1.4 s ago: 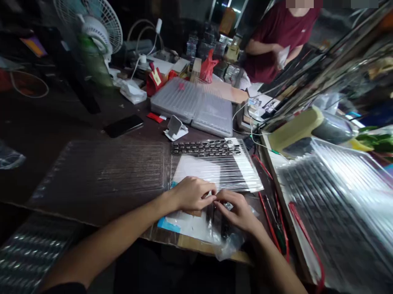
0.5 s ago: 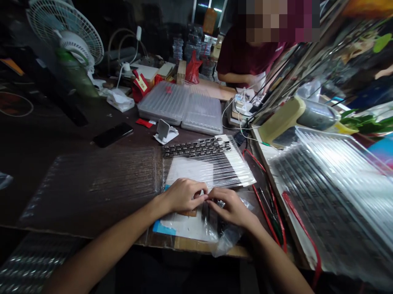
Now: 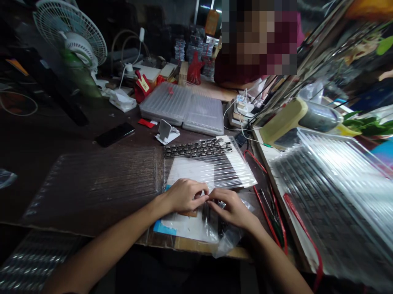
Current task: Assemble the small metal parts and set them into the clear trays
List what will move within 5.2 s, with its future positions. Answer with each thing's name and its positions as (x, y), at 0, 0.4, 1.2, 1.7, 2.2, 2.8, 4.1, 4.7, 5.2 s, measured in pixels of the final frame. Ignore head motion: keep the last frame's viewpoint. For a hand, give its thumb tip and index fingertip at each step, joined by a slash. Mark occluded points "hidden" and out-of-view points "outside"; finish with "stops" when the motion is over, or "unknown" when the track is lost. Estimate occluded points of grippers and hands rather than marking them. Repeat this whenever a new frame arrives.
left hand: (206, 197)/(206, 195) (206, 198)/(205, 196) (205, 197)/(206, 196) (207, 197)/(207, 200) (206, 196)/(207, 200) (205, 196)/(206, 198) (203, 190)/(202, 191) stops

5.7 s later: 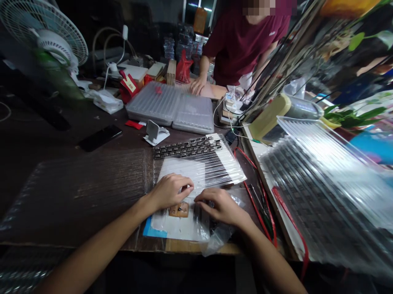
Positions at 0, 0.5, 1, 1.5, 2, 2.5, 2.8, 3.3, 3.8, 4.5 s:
left hand: (192, 188)/(191, 189) (183, 171)/(186, 170) (177, 155)/(187, 151) (183, 152)/(187, 153) (184, 152)/(188, 154) (186, 151)/(188, 152) (187, 149)/(191, 150) (220, 184)/(217, 185) (215, 185)/(214, 182) (210, 208)/(209, 190)
right hand: (198, 203)/(193, 204) (199, 202)/(194, 203) (201, 201)/(195, 205) (202, 201)/(196, 204) (204, 201)/(198, 205) (206, 202)/(199, 205) (210, 191)/(204, 192) (218, 185)/(215, 193) (216, 185)/(210, 192) (205, 195)/(204, 194)

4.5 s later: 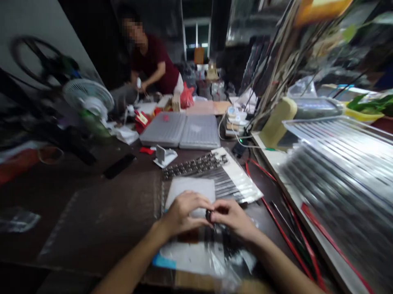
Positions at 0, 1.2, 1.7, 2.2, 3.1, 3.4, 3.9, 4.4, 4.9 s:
left hand: (214, 235)/(212, 213) (210, 221)/(210, 210) (215, 222)/(212, 209) (216, 223)/(215, 210) (208, 218)/(212, 203) (208, 217)/(209, 206) (207, 214)/(207, 210) (205, 210)/(205, 207) (205, 208)/(205, 207)
right hand: (207, 220)/(208, 218) (204, 219)/(202, 215) (206, 215)/(201, 217) (208, 216)/(205, 216) (207, 217)/(205, 212) (208, 217)/(205, 208) (208, 213)/(205, 207) (208, 214)/(205, 203) (208, 214)/(206, 204)

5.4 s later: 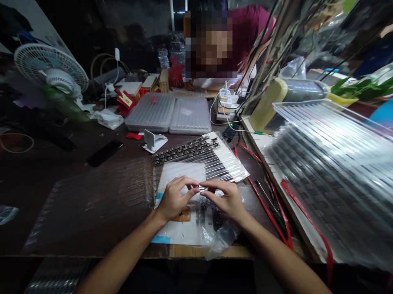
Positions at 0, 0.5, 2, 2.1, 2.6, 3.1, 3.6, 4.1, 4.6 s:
empty clear ribbed tray: (212, 82) (212, 82) (212, 82) (212, 82) (197, 160) (191, 168) (181, 162) (187, 171) (171, 149)
empty clear ribbed tray: (336, 136) (336, 136) (336, 136) (336, 136) (336, 136) (336, 136) (336, 136) (336, 136) (381, 162)
left hand: (198, 188)/(198, 186) (198, 189)/(198, 186) (175, 165)/(175, 160) (165, 173)/(167, 169) (151, 172)/(146, 159) (151, 185)/(147, 173) (143, 181)/(138, 166) (138, 192)/(131, 171) (133, 179)/(129, 168)
right hand: (201, 192)/(198, 185) (201, 192)/(199, 186) (209, 194)/(204, 191) (209, 200)/(204, 202) (257, 152)/(249, 145) unknown

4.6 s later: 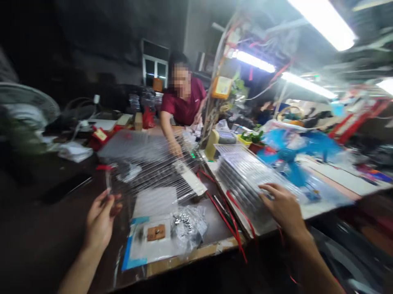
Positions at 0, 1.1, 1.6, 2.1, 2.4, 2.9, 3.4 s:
empty clear ribbed tray: (154, 170) (144, 171) (166, 180) (166, 181) (163, 183) (162, 184) (166, 180)
empty clear ribbed tray: (255, 170) (252, 161) (237, 168) stops
left hand: (120, 197)/(111, 191) (102, 202)/(95, 197) (128, 201)/(122, 198) (137, 199)/(130, 199) (136, 207)/(130, 207) (132, 203)/(127, 211) (138, 194)/(138, 198)
right hand: (261, 190)/(257, 186) (273, 191)/(273, 190) (267, 196)/(262, 184) (191, 169)/(191, 163) (190, 172)/(190, 166) (187, 172)/(191, 166) unknown

